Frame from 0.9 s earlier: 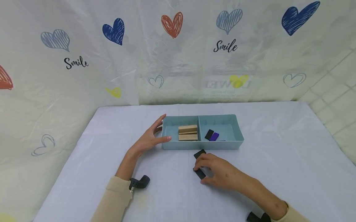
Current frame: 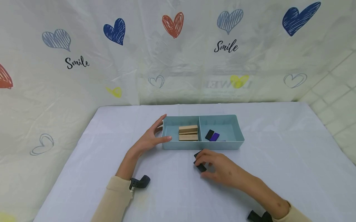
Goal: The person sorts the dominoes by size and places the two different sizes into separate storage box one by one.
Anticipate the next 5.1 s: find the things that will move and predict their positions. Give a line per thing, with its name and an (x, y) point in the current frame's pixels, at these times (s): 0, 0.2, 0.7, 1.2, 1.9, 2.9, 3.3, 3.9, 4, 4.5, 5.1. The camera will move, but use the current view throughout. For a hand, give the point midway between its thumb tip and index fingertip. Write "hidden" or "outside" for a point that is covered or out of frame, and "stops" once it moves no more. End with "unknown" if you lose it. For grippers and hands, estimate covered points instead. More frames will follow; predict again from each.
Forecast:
black domino: (201, 166) (201, 165) (204, 158) (205, 149) (211, 138) (211, 137) (204, 136) stops
right hand: (203, 173) (204, 171) (206, 164) (208, 154) (214, 141) (217, 132) (218, 134) (214, 144) (214, 146) (209, 154) (207, 158)

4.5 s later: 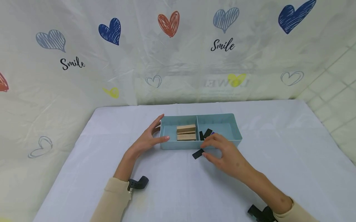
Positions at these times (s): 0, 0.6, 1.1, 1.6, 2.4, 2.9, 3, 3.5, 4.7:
black domino: (198, 154) (198, 154) (198, 154) (197, 154) (199, 158) (203, 163) (205, 164) (205, 166) (205, 148)
right hand: (207, 153) (205, 157) (204, 163) (204, 167) (205, 168) (206, 170) (207, 171) (207, 171) (207, 153)

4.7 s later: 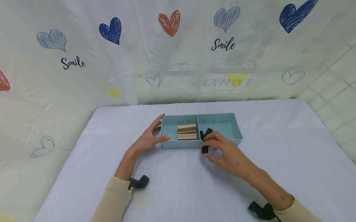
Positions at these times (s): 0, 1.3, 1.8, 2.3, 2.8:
black domino: (205, 147) (210, 133) (215, 128) (217, 125) (218, 127)
right hand: (208, 153) (215, 135) (219, 130) (221, 127) unknown

